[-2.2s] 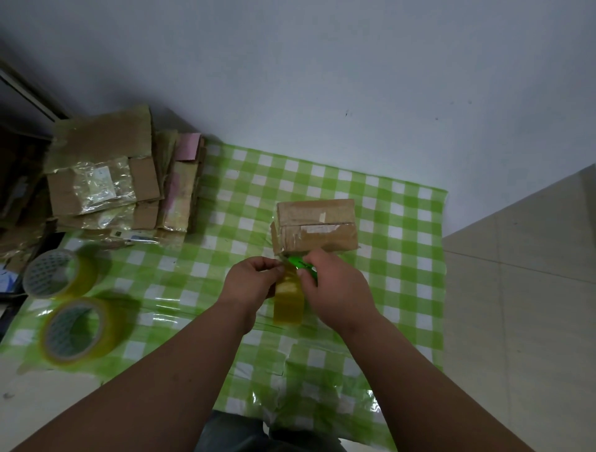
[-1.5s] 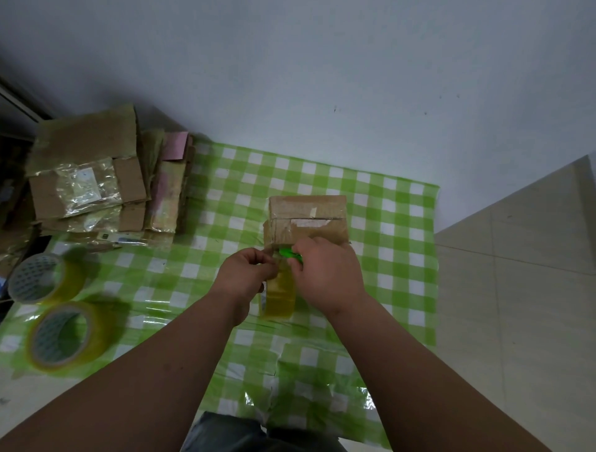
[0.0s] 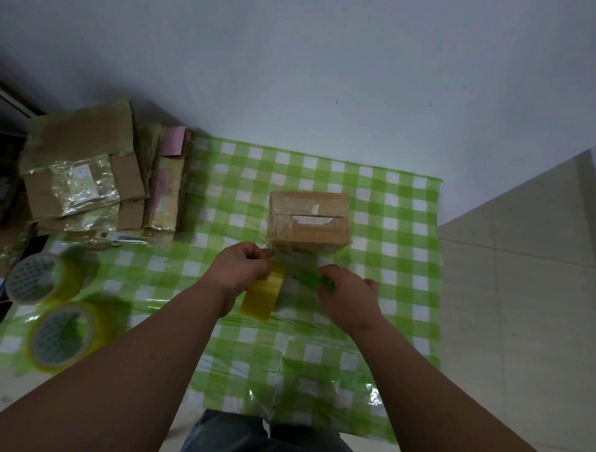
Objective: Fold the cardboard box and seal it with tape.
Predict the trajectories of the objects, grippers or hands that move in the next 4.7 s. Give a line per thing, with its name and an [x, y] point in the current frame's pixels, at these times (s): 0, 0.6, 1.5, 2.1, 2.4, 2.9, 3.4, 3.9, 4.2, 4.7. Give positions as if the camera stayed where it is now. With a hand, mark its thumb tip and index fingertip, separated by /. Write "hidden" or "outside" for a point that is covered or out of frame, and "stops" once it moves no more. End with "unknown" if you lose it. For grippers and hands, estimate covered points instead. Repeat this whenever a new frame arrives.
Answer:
small brown cardboard box: [309, 221] [303, 208] [302, 208] [302, 207] [300, 208] [282, 203] [273, 223] [270, 234] stops
yellow packing tape roll: [263, 291] [264, 291] [255, 281] [259, 279] [259, 273] [242, 271] [217, 272] [207, 265] [231, 282] [300, 317]
green utility knife: [315, 281] hidden hidden hidden [331, 271] stops
left hand: [266, 268]/[267, 265] [271, 253]/[266, 264] [269, 233]/[269, 251] [265, 221]/[264, 248] [263, 216]/[259, 243] [252, 235]/[251, 238] [214, 228]/[209, 234] [188, 208]/[182, 217] [198, 214]/[191, 227] [214, 227]/[204, 232]
right hand: [322, 282]/[317, 267] [295, 233]/[305, 205] [292, 235]/[303, 206] [293, 232]/[302, 203] [312, 238]/[324, 180] [275, 231]/[311, 193] [264, 236]/[298, 200] [197, 296]/[227, 292] [222, 305]/[247, 309] [295, 299]/[320, 326]

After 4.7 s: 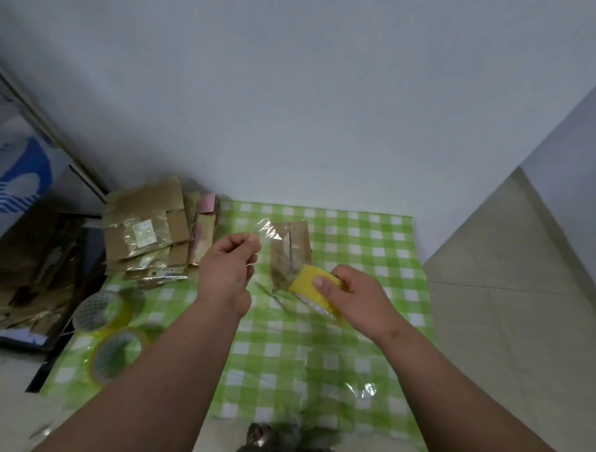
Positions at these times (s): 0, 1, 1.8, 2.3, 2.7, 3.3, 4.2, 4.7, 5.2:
small brown cardboard box: [291, 252] [291, 252] [291, 252] [291, 251] [286, 244] [278, 221] [270, 230] [269, 230] [271, 215]
yellow packing tape roll: [319, 291] [346, 275] [333, 275] [330, 281] [319, 276] [306, 251] [297, 256] [296, 253] [288, 258]
left hand: [257, 237]/[252, 238] [261, 276]/[258, 273] [257, 278]/[261, 283] [271, 275]/[251, 272] [277, 265]/[264, 261] [268, 238]/[257, 236] [263, 259]/[258, 243] [253, 257]/[250, 258] [253, 227]/[244, 229]
right hand: [314, 278]/[333, 297] [337, 251]/[350, 266] [328, 255]/[340, 267] [320, 265]/[320, 268] [316, 266]/[312, 265] [292, 252]/[296, 239] [279, 265]/[293, 259] [277, 255]/[290, 251] [282, 248]/[279, 240]

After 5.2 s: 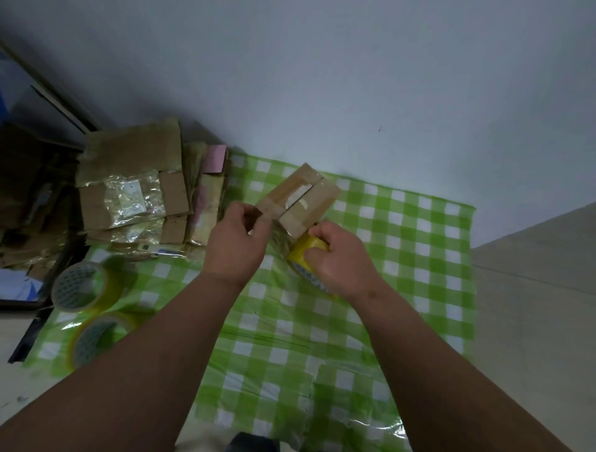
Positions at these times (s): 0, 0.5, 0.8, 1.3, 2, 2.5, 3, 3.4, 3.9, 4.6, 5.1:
small brown cardboard box: [297, 202] [300, 225] [304, 229] [302, 226] [305, 235] stops
yellow packing tape roll: [312, 262] [298, 292] [294, 293] [295, 309] [292, 319] stops
green utility knife: [367, 301] [367, 301] [367, 301] [367, 301] [367, 301] [367, 301] [360, 296] [359, 279] [307, 278] [301, 275] [301, 273]
left hand: [270, 213]/[258, 212] [292, 263]/[260, 217] [292, 264]/[267, 206] [285, 256]/[265, 203] [285, 263]/[260, 214] [282, 280]/[260, 240] [278, 286]/[277, 280] [280, 283]/[282, 279] [282, 282]/[282, 280] [289, 280]/[286, 280] [282, 279]/[281, 278]
right hand: [306, 249]/[303, 233] [298, 287]/[305, 260] [298, 294]/[297, 291] [298, 292]/[302, 308] [294, 318]/[293, 315] [295, 314]/[301, 319] [368, 301]/[363, 285] [351, 283]/[361, 282] [306, 276]/[307, 273] [301, 273]/[301, 268] [303, 272]/[301, 267]

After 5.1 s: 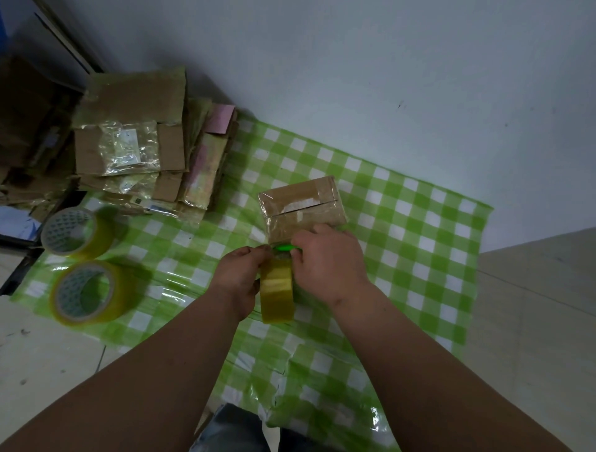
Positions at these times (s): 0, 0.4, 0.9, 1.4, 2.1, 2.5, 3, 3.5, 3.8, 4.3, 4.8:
small brown cardboard box: [302, 210] [302, 210] [302, 210] [304, 204] [291, 196] [294, 194] [295, 194] [299, 188] stops
yellow packing tape roll: [277, 291] [277, 290] [279, 293] [277, 292] [330, 246] [318, 239] [328, 238] [326, 244] [307, 270] [292, 279] [264, 298]
green utility knife: [289, 248] [322, 250] hidden hidden [330, 278] stops
left hand: [273, 253]/[272, 252] [278, 253]/[277, 254] [281, 258]/[281, 257] [284, 235]/[282, 191] [262, 214]/[269, 174] [261, 210]/[253, 176] [260, 206]/[260, 180] [284, 210]/[277, 193] [308, 231]/[307, 226] [276, 242]/[282, 239] [254, 263]/[257, 268]
right hand: [293, 248]/[292, 243] [326, 251]/[323, 246] [282, 253]/[284, 259] [283, 252]/[284, 262] [344, 202]/[341, 211] [330, 199]/[332, 210] [333, 199]/[333, 205] [339, 217]/[336, 214] [312, 235]/[310, 243] [283, 265]/[322, 224] [259, 293]/[280, 252]

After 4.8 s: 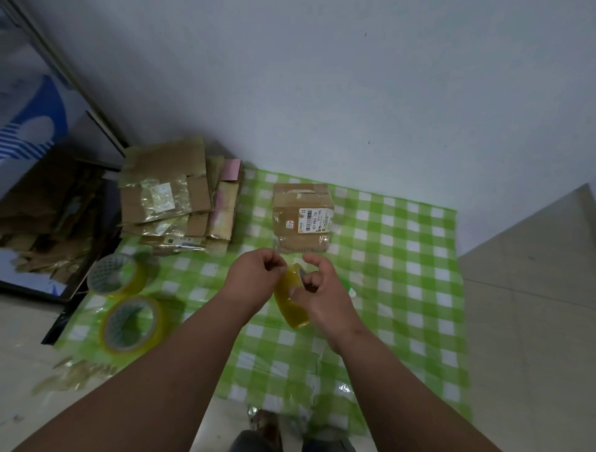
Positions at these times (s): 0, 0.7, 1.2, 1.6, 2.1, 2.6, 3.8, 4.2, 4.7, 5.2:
small brown cardboard box: [303, 216] [303, 216] [303, 216] [302, 215] [301, 219] [302, 221] [314, 231] [321, 239] [328, 237] [334, 230]
yellow packing tape roll: [294, 295] [285, 311] [276, 323] stops
left hand: [282, 268]/[286, 270] [255, 304]/[258, 304] [266, 218]/[255, 211] [273, 216]/[271, 197] [267, 225]/[272, 192] [287, 200]/[271, 191] [296, 192]/[295, 196] [293, 210]/[298, 222] [301, 218]/[303, 221] [314, 208]/[315, 216]
right hand: [291, 289]/[302, 256] [268, 323]/[267, 311] [328, 226]/[341, 213] [323, 212]/[331, 198] [318, 226]/[321, 196] [318, 207]/[326, 193] [349, 203]/[336, 207] [356, 211]/[343, 218] [366, 216]/[350, 225] [360, 244]/[366, 216]

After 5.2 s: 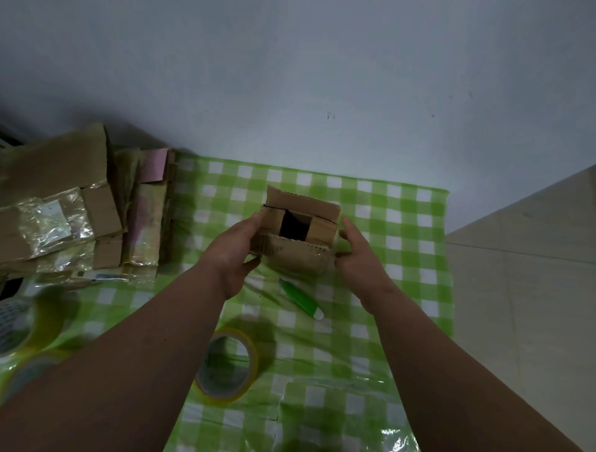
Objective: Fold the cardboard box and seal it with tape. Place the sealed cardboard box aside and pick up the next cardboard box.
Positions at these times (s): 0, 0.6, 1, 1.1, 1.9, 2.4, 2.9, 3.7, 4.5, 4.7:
small brown cardboard box: [296, 230] [307, 222] [388, 209] [410, 204] [435, 206] stops
flattened cardboard box with white label: [54, 196] [54, 196] [54, 196] [54, 196] [54, 196] [54, 196] [108, 187] [102, 144] [253, 220] [241, 257]
left hand: [261, 214]/[267, 220] [273, 218]/[248, 209] [369, 215]/[365, 195] [392, 217]/[386, 190] [384, 242]/[392, 191] [213, 236]/[203, 186] [19, 250]/outside outside [146, 221]/[138, 203] [168, 229]/[174, 226]
right hand: [324, 255]/[332, 215] [304, 270]/[330, 221] [385, 254]/[418, 227] [412, 248]/[440, 230] [448, 262]/[460, 265] [274, 254]/[283, 240] [93, 239]/[124, 202] [79, 218]/[77, 173] [230, 232]/[221, 232] [198, 263]/[196, 263]

